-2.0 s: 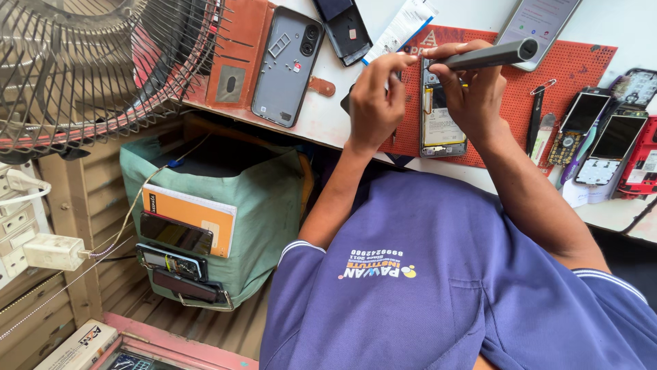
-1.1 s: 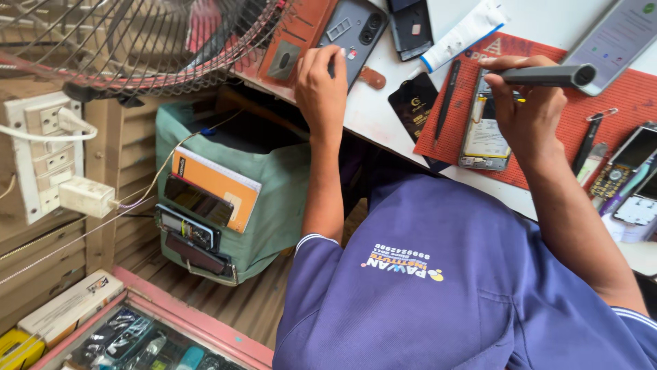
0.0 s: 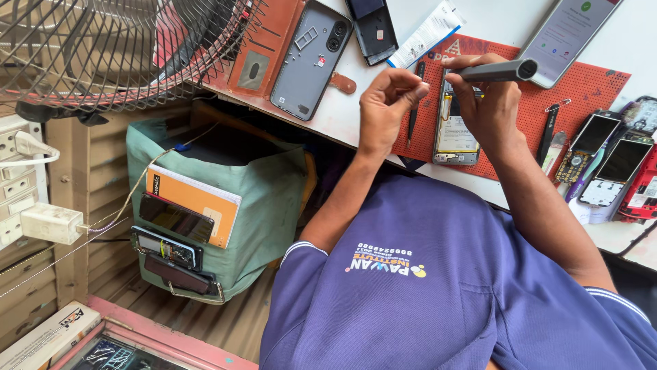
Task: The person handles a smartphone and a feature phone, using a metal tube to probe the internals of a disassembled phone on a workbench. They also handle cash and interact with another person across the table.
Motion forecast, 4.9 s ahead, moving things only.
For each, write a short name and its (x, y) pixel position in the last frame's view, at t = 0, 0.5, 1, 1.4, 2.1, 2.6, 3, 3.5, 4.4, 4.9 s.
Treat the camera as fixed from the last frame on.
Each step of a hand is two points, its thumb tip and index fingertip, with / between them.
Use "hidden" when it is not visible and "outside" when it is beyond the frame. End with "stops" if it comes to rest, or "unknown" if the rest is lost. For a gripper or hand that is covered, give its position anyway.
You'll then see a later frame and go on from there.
grey metal tube-shaped screwdriver: (493, 73) (574, 60) (585, 83) (566, 56) (526, 62) (522, 65) (527, 62) (519, 63) (524, 61) (517, 52)
left hand: (423, 89)/(418, 82) (437, 91)/(436, 84) (446, 97)/(447, 90) (463, 71)/(463, 64) (447, 69)/(458, 52) (282, 52)/(280, 41) (309, 64)/(305, 60) (313, 59)/(307, 60) (310, 59)/(305, 57) (309, 55)/(301, 58)
right hand: (450, 74)/(472, 61) (497, 67)/(531, 56) (502, 87)/(542, 75) (491, 62)/(533, 51) (470, 67)/(499, 58) (467, 65)/(496, 54) (470, 64)/(497, 55) (467, 65)/(492, 60) (470, 65)/(496, 56) (465, 62)/(490, 53)

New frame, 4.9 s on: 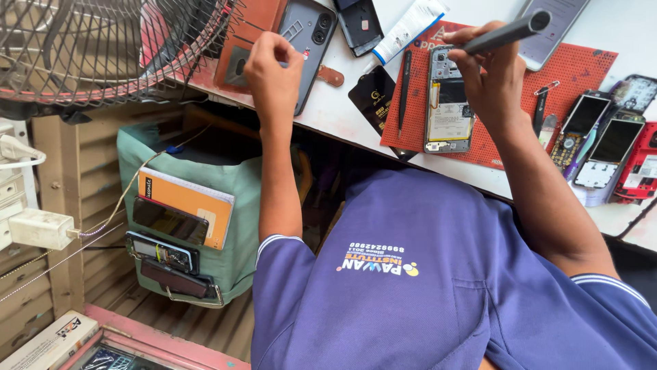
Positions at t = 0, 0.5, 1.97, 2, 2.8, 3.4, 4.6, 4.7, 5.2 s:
grey metal tube-shaped screwdriver: (503, 35) (584, 94) (542, 139) (545, 123) (518, 78) (500, 48) (519, 36) (517, 35) (582, 29)
left hand: (295, 49)/(287, 53) (427, 135)/(424, 128) (450, 125)/(450, 120) (451, 113)/(450, 108) (444, 53)/(465, 33) (392, 53)/(401, 40) (295, 52)/(287, 54) (293, 55)/(284, 57) (304, 58)/(302, 52)
right hand: (452, 48)/(476, 37) (545, 101)/(574, 84) (480, 130)/(516, 121) (482, 117)/(518, 108) (482, 44)/(501, 39) (481, 48)/(505, 39) (476, 44)/(505, 30) (475, 43)/(504, 29) (547, 36)/(620, 6)

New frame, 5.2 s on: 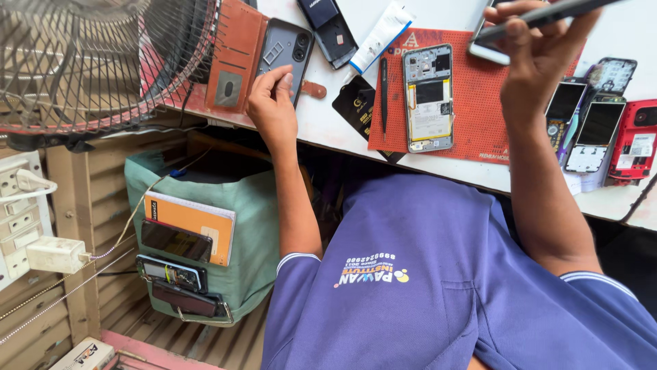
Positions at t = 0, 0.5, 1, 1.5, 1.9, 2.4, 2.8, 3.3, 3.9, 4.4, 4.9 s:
grey metal tube-shaped screwdriver: (544, 15) (580, 65) (581, 67) (575, 43) (531, 28) (515, 38) (514, 39) (517, 32) (498, 35) (506, 25) (502, 28)
left hand: (289, 74)/(287, 68) (427, 72)/(438, 76) (446, 73)/(454, 78) (453, 64)/(455, 63) (437, 52)/(451, 47) (427, 55)/(450, 48) (420, 47)/(447, 35) (381, 51)/(396, 36) (305, 50)/(306, 33) (297, 68)/(293, 63) (342, 73)/(338, 70)
right hand: (512, 26)/outside (502, 72)/(547, 49) (495, 74)/(539, 51) (494, 54)/(537, 38) (474, 38)/(505, 22) (464, 46)/(492, 26) (464, 46)/(490, 28) (467, 39)/(492, 22) (455, 41)/(475, 30) stops

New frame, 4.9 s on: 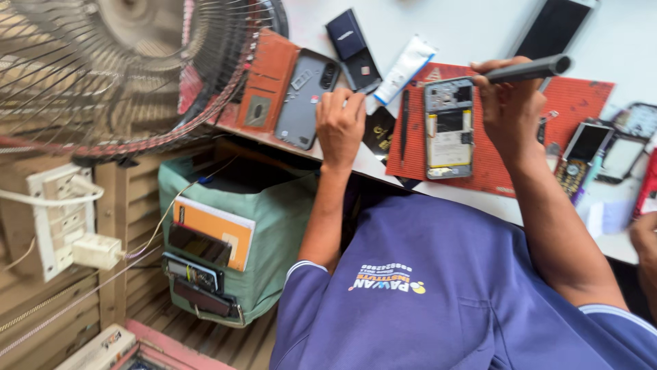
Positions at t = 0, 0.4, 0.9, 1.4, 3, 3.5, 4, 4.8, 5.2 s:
grey metal tube-shaped screwdriver: (526, 70) (520, 63) (562, 68) (550, 175) (489, 197) (480, 187) (495, 189) (499, 154) hidden
black feature phone: hidden hidden hidden hidden hidden outside outside (422, 112) (475, 139)
left hand: (365, 102)/(361, 99) (360, 100)/(356, 101) (414, 135)/(408, 132) (458, 173)/(449, 170) (419, 118)/(412, 117) outside unknown
right hand: (478, 78)/(500, 70) (475, 75)/(498, 64) (512, 83)/(543, 66) (484, 175)/(516, 158) (457, 183)/(476, 176) (453, 179)/(466, 169) (458, 179)/(468, 172) (495, 174)/(512, 161) (493, 167)/(507, 137)

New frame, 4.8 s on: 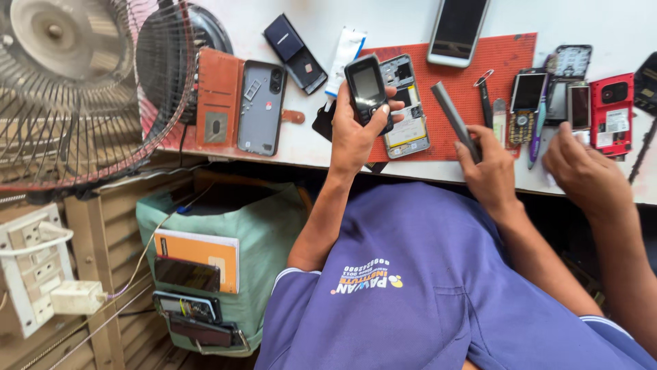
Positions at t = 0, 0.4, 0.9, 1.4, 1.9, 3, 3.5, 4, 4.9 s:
grey metal tube-shaped screwdriver: (455, 121) hidden hidden hidden hidden hidden hidden hidden (572, 98)
black feature phone: (369, 94) (422, 108) (439, 99) (439, 100) (436, 104) (423, 100) (427, 103) (429, 106) (393, 87)
white smartphone in a clear case: (458, 29) (458, 29) (458, 29) (458, 29) (458, 29) (458, 29) (458, 29) (458, 29) (452, 14)
left hand: (385, 106)/(374, 75) (416, 105)/(425, 76) (426, 120)/(429, 49) (431, 129)/(430, 53) (430, 133)/(422, 58) (421, 126)/(411, 51) (423, 127)/(413, 52) (414, 126)/(417, 51) (384, 96)/(370, 43)
right hand: (456, 141)/(468, 125) (447, 132)/(453, 101) (451, 120)/(453, 68) (435, 141)/(456, 72) (433, 145)/(453, 76) (425, 133)/(436, 73) (426, 141)/(438, 74) (432, 144)/(442, 75) (426, 54)/(478, 8)

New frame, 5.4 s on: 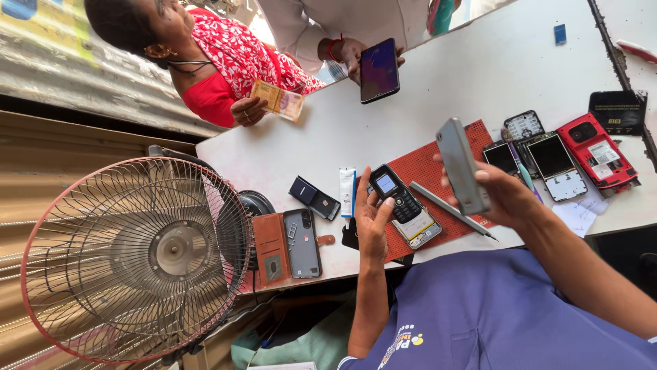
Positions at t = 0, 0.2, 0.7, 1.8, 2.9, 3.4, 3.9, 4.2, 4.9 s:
black feature phone: (394, 193) (395, 194) (395, 194) (386, 203) (384, 205) (391, 204) (398, 208) (392, 207) (401, 204)
white smartphone in a clear case: (462, 166) (465, 168) (458, 142) (458, 170) (444, 165) (436, 175) (441, 191) (433, 183) (440, 177)
left hand: (392, 202)/(368, 169) (398, 202)/(368, 169) (399, 202)/(368, 168) (386, 204)/(375, 182) (384, 206)/(373, 184) (403, 209)/(381, 182) (419, 210)/(395, 187) (411, 206)/(388, 186) (408, 226)/(383, 177)
right hand: (477, 176)/(441, 156) (492, 180)/(455, 144) (481, 144)/(453, 128) (469, 166)/(453, 151) (452, 200)/(445, 150) (457, 206)/(441, 160) (453, 185)/(435, 170) (444, 215)/(436, 167) (470, 184)/(445, 162)

